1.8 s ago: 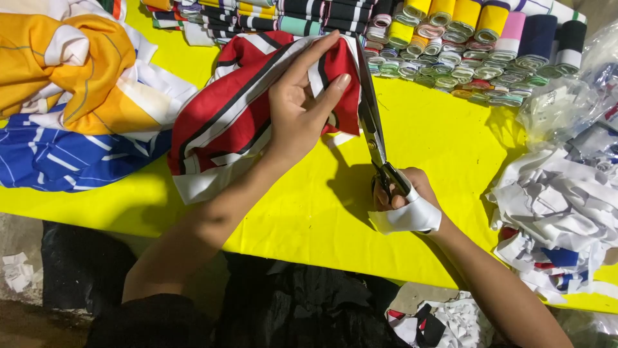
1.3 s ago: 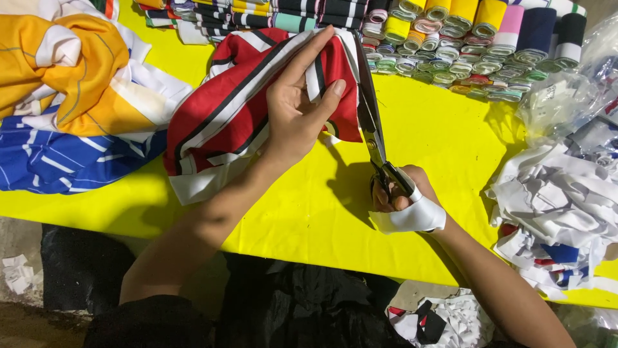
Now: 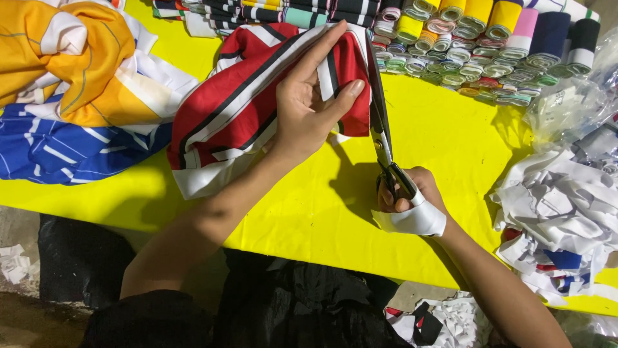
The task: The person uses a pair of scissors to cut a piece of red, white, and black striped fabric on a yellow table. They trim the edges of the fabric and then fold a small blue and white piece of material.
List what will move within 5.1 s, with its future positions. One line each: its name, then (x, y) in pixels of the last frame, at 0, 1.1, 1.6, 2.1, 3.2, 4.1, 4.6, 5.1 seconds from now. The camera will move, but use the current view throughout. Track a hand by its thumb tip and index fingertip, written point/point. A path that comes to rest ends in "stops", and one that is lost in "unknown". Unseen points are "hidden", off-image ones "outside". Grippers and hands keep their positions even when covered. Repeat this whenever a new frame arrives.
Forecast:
red, white and black striped fabric: (251, 100) (249, 100) (246, 101) (239, 106) (247, 108) (243, 136) stops
white cloth strip: (412, 219) (408, 219) (415, 214) (417, 220) (381, 218) stops
small blue and white fabric piece: hidden hidden hidden hidden (344, 79) (344, 79) (344, 84) (337, 102)
left hand: (360, 84)/(342, 27) (361, 88)/(340, 29) (317, 58)/(316, 66) (340, 59)/(343, 45) (303, 148)/(295, 150) (312, 114)/(310, 86) (332, 96)/(340, 65) (332, 109)/(336, 92)
right hand: (402, 208)/(392, 206) (386, 198)/(389, 207) (405, 195)/(400, 197) (405, 207)/(402, 209) (421, 189)/(418, 148) (317, 120)/(313, 98) (350, 96)/(357, 80) (360, 97)/(358, 80)

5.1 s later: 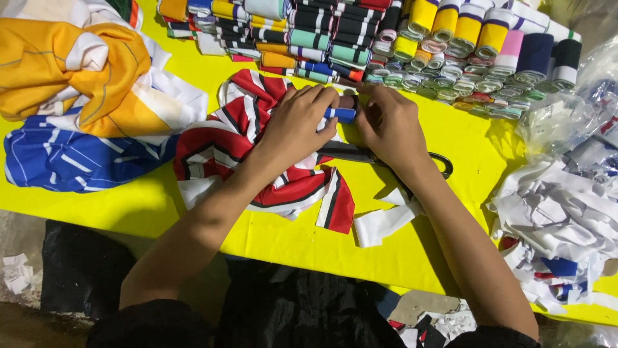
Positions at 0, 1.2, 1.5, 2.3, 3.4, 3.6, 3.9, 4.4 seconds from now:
brown fabric roll with white edge: (348, 100) hidden hidden hidden hidden hidden (341, 82) (342, 82)
left hand: (334, 120)/(337, 105) (346, 136)/(352, 82) (347, 136)/(352, 83) (345, 135)/(351, 96) (353, 133)/(345, 83) (355, 132)/(344, 81) (353, 132)/(341, 91) (353, 135)/(343, 82)
right hand: (360, 109)/(358, 93) (350, 110)/(355, 94) (352, 100)/(355, 91) (354, 95)/(359, 94) (357, 94)/(354, 83) (356, 94)/(355, 81) (352, 97)/(353, 84) (352, 106)/(349, 86)

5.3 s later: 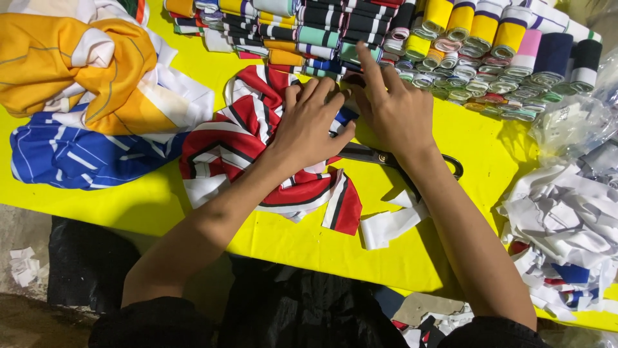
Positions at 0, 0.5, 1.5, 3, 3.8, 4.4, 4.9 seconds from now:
black tailor scissors: (382, 158) (382, 158) (387, 159) (414, 144) (421, 152) (441, 160) (441, 160)
red, white and black striped fabric: (257, 145) (257, 145) (257, 145) (273, 148) (264, 150) stops
left hand: (353, 122)/(341, 100) (354, 128)/(338, 110) (345, 117)/(347, 105) (361, 224)/(361, 205) (383, 128)/(367, 94) (370, 115)/(358, 91) (343, 103)/(345, 89)
right hand: (350, 84)/(360, 47) (343, 55)/(354, 5) (358, 161)/(368, 139) (400, 144)/(412, 135) (397, 156)/(409, 140) (380, 118)/(385, 107) (362, 93)/(364, 89)

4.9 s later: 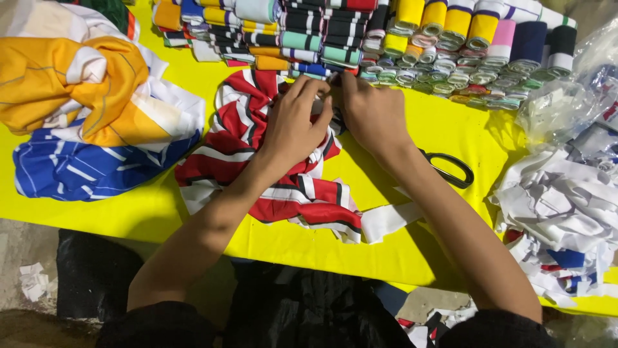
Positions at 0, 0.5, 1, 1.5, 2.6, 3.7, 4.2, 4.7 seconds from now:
small blue and white fabric piece: hidden hidden hidden (343, 121) hidden (324, 111) stops
brown fabric roll with white edge: (335, 81) (350, 115) (354, 112) (359, 101) (351, 83) (333, 64) outside outside
left hand: (329, 103)/(330, 90) (343, 118)/(345, 102) (343, 122)/(344, 107) (343, 115)/(345, 105) (346, 92)/(338, 74) (327, 75)/(318, 54) (340, 10)/outside (332, 13)/outside
right hand: (347, 94)/(349, 89) (349, 124)/(353, 110) (356, 116)/(356, 99) (360, 110)/(365, 92) (352, 93)/(356, 74) (342, 71)/(339, 73) outside outside

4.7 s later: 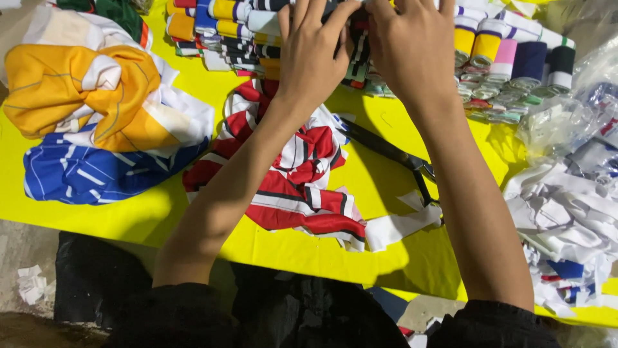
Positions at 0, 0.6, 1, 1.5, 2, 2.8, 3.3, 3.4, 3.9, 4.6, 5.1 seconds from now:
red, white and black striped fabric: (275, 166) (271, 158) (282, 163) (293, 155) (287, 150) (291, 160) (300, 166) (300, 160) (312, 156) (310, 181) (300, 185)
left hand: (341, 27)/outside (329, 201)/(326, 180) (353, 173)/(350, 159) (343, 139)/(338, 158) (334, 152)/(358, 123) (330, 173)/(326, 191) (364, 188)/(352, 178) (344, 174)/(333, 175) (354, 199)/(330, 169) (347, 211)/(304, 184) (340, 173)/(340, 153)
right hand: (376, 7)/outside (353, 189)/(360, 183) (352, 179)/(362, 172) (388, 150)/(378, 157) (382, 165)/(377, 158) (373, 192)/(375, 194) (362, 172)/(361, 182) (372, 163)/(366, 175) (382, 157)/(379, 161) (367, 168)/(371, 176) (364, 172)/(368, 179)

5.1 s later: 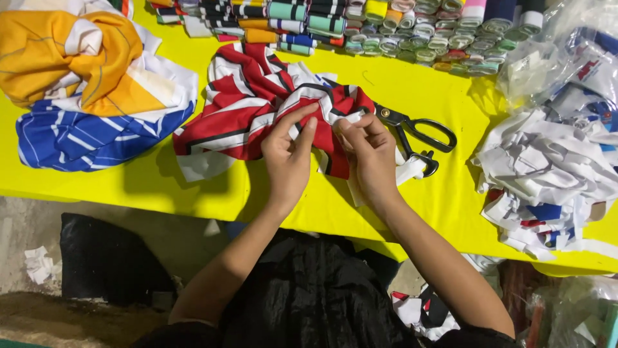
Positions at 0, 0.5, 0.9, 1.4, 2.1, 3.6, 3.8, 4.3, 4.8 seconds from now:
black tailor scissors: (386, 113) (386, 113) (386, 113) (388, 113) (380, 119) (370, 154) (377, 151) (376, 150) (362, 137)
red, white and black striped fabric: (266, 111) (264, 111) (262, 114) (266, 110) (260, 102) (248, 100) stops
white cloth strip: (402, 174) (402, 174) (402, 174) (402, 174) (369, 170) (411, 191) (419, 186) (420, 182) (397, 165)
left hand: (317, 122)/(316, 102) (316, 127)/(317, 109) (324, 134)/(323, 120) (325, 133)/(318, 116) (319, 103)/(307, 79) (290, 95)/(280, 67) (293, 94)/(278, 62) (302, 86)/(278, 48) (319, 96)/(286, 53)
right hand: (341, 121)/(346, 128) (336, 122)/(342, 134) (337, 133)/(338, 138) (425, 152)/(426, 133) (383, 167)/(404, 141) (406, 201)/(391, 184) (408, 169)/(404, 173) (405, 166)/(401, 169) (386, 149)/(384, 152)

